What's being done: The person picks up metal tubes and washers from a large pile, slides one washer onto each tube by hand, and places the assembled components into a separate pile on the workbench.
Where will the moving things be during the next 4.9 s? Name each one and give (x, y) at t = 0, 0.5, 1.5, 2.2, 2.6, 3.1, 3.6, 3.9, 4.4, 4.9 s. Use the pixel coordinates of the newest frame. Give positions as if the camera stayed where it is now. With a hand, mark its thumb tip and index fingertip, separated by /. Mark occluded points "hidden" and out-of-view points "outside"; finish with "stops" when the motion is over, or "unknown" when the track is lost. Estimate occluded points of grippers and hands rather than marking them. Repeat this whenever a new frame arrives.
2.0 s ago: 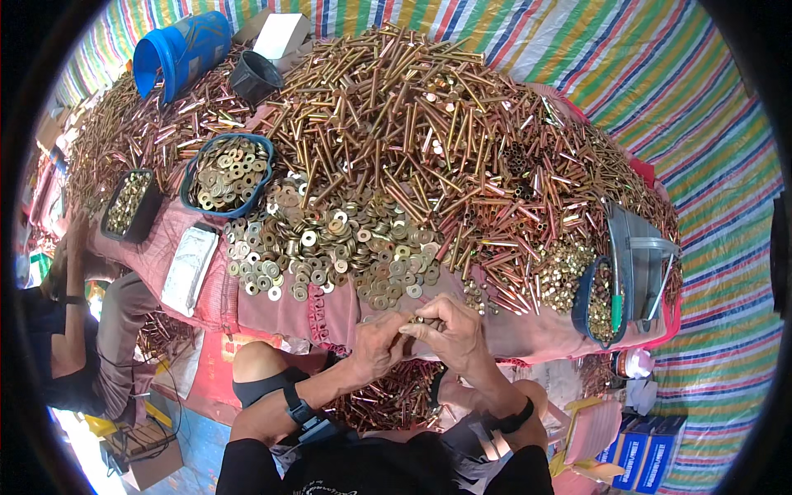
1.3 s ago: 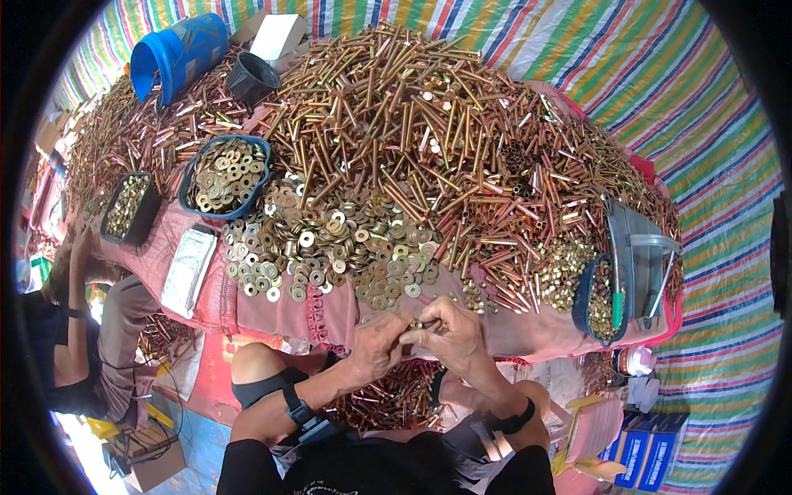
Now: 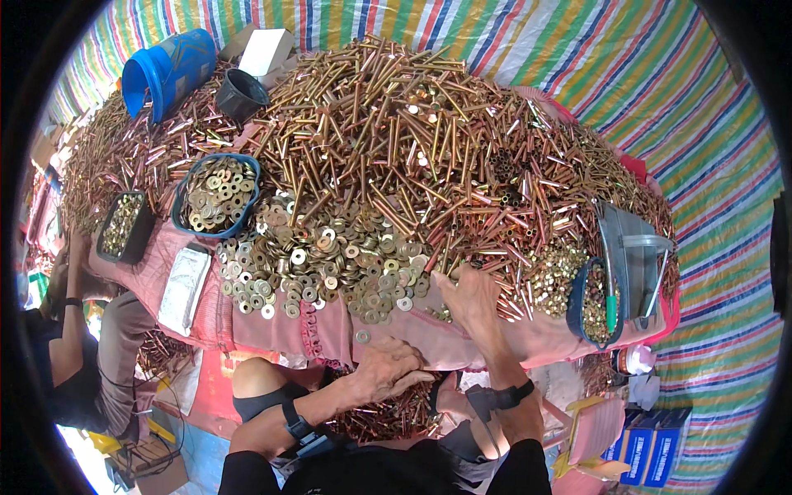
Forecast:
bunch of brass-coloured bolts: hidden hidden hidden hidden hidden (401, 296) (394, 314) (404, 325) stops
brass-coloured bolt: hidden hidden hidden (444, 301) (430, 334) (418, 295) hidden hidden hidden hidden
left hand: (429, 382)/(419, 369) (428, 370)/(428, 362) (435, 352)/(434, 343) (421, 325)/(429, 296) (402, 336)/(412, 319) (409, 315)/(412, 305) (410, 323)/(415, 315) (415, 332)/(421, 321) stops
right hand: (437, 275)/(457, 283) (443, 276)/(460, 288) (446, 278)/(461, 290) (440, 312)/(446, 320) (424, 342)/(432, 334) (428, 325)/(433, 323) (480, 282)/(483, 267) (503, 262)/(507, 251) (428, 309)/(431, 296) (452, 258)/(453, 239)

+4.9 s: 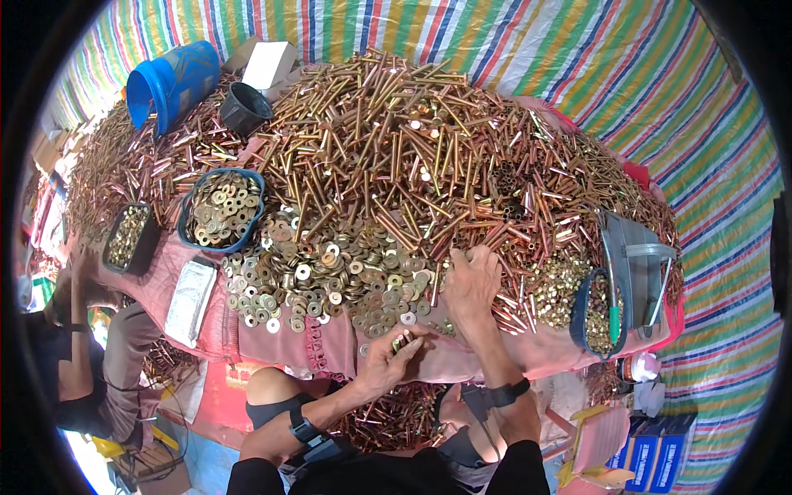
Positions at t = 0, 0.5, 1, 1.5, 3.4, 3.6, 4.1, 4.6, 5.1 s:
bunch of brass-coloured bolts: (402, 342) (404, 342) (400, 341) (398, 348) (410, 352) (411, 354) (408, 348) (416, 353) (402, 336)
brass-coloured bolt: hidden (486, 251) (427, 328) hidden hidden hidden hidden hidden hidden
brass-coloured bolt: hidden hidden hidden hidden hidden hidden hidden (441, 327) (417, 314)
right hand: (456, 272)/(456, 253) (495, 254)/(499, 244) (425, 326)/(427, 311) (478, 309)/(480, 304) (506, 220)/(507, 206) (506, 226)/(506, 210) (528, 226)/(537, 221) (431, 338)/(435, 328) (420, 333)/(422, 320)

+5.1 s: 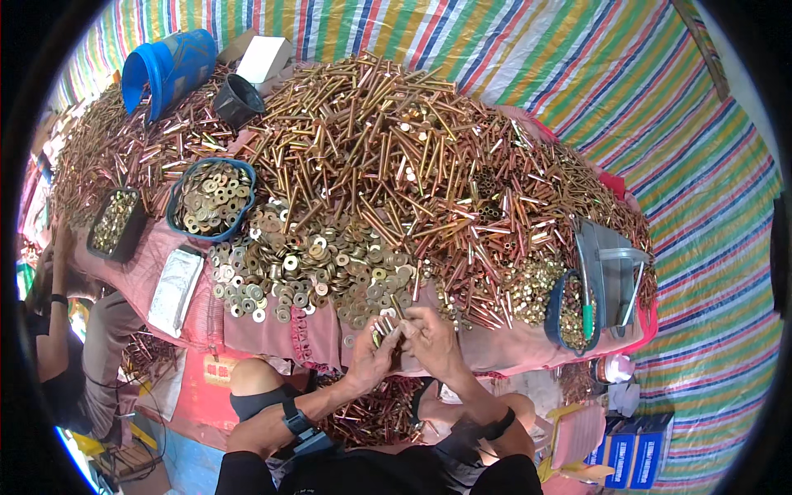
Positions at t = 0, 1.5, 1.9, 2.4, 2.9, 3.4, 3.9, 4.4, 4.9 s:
bunch of brass-coloured bolts: (385, 329) (313, 349) (305, 363) (337, 373) (380, 327) (379, 333) (386, 346) (372, 336) (376, 336)
brass-coloured bolt: hidden hidden hidden hidden hidden (443, 231) (404, 328) hidden hidden
left hand: (397, 331)/(397, 327) (300, 331)/(314, 325) (290, 349)/(304, 338) (343, 361)/(339, 350) (396, 327)/(393, 323) (392, 331)/(394, 329) (402, 348)/(400, 336) (391, 338)/(389, 322) (399, 342)/(395, 329)
right hand: (402, 325)/(404, 314) (328, 390)/(338, 372) (328, 410)/(336, 398) (392, 373)/(397, 367) (465, 231)/(469, 228) (456, 225)/(459, 227) (404, 331)/(411, 325) (406, 308)/(410, 295) (414, 318)/(414, 331)

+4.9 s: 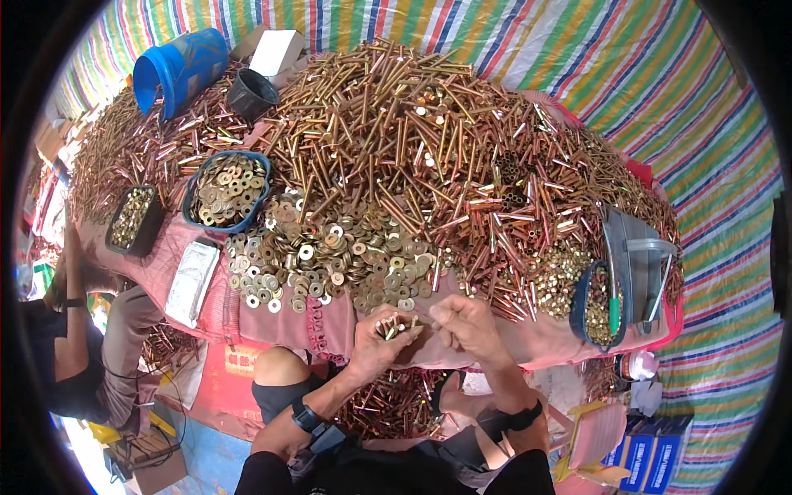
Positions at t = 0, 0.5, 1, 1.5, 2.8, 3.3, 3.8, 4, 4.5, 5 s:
right hand: (433, 309)/(432, 322) (436, 298)/(442, 300) (440, 278)/(450, 263) (433, 315)/(452, 272) (437, 314)/(441, 304) (433, 320)/(434, 312) (429, 324)/(430, 307) (442, 314)/(435, 300) (424, 329)/(427, 314) (423, 332)/(429, 319)

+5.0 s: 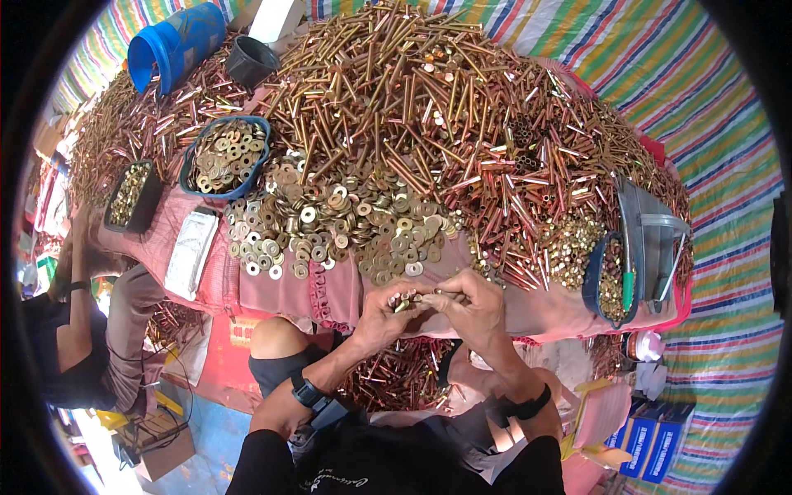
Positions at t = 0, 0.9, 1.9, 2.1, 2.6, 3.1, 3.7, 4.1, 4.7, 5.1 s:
bunch of brass-coloured bolts: (403, 301) (393, 285) (405, 300) stops
copper-coloured metal tubes: hidden hidden hidden hidden hidden hidden (470, 267) (451, 284) (433, 288) hidden
left hand: (425, 307)/(429, 291) (415, 287)/(415, 278) (419, 302)/(420, 288) (417, 303)/(419, 287) (422, 304)/(420, 295) (423, 306)/(413, 302) (421, 308)/(414, 301) (421, 308)/(416, 303) (424, 305)/(412, 300) (411, 303)/(424, 279)
right hand: (432, 299)/(438, 285) (433, 327)/(441, 322) (439, 261)/(445, 251) (441, 263)/(442, 252) (441, 274)/(438, 289) (495, 248)/(498, 234) (485, 255)/(486, 248) (456, 281)/(469, 270) (429, 295)/(436, 280) (466, 271)/(471, 261)

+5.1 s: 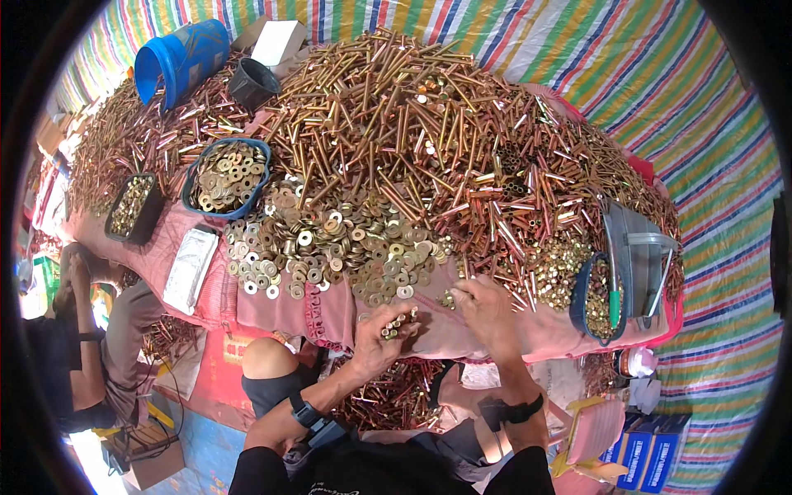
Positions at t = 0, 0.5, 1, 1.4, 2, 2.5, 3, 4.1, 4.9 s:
small brass nuts: hidden (450, 299) (425, 307) (420, 312) (421, 311) (438, 316) (425, 315) (426, 317) (433, 317)
right hand: (455, 294)/(460, 284) (438, 302)/(441, 294) (428, 313)/(423, 298) (427, 316)/(423, 307) (421, 317)/(425, 313) (415, 320)/(426, 307) (419, 317)/(421, 304) (418, 319)/(419, 305) (407, 325)/(425, 314)

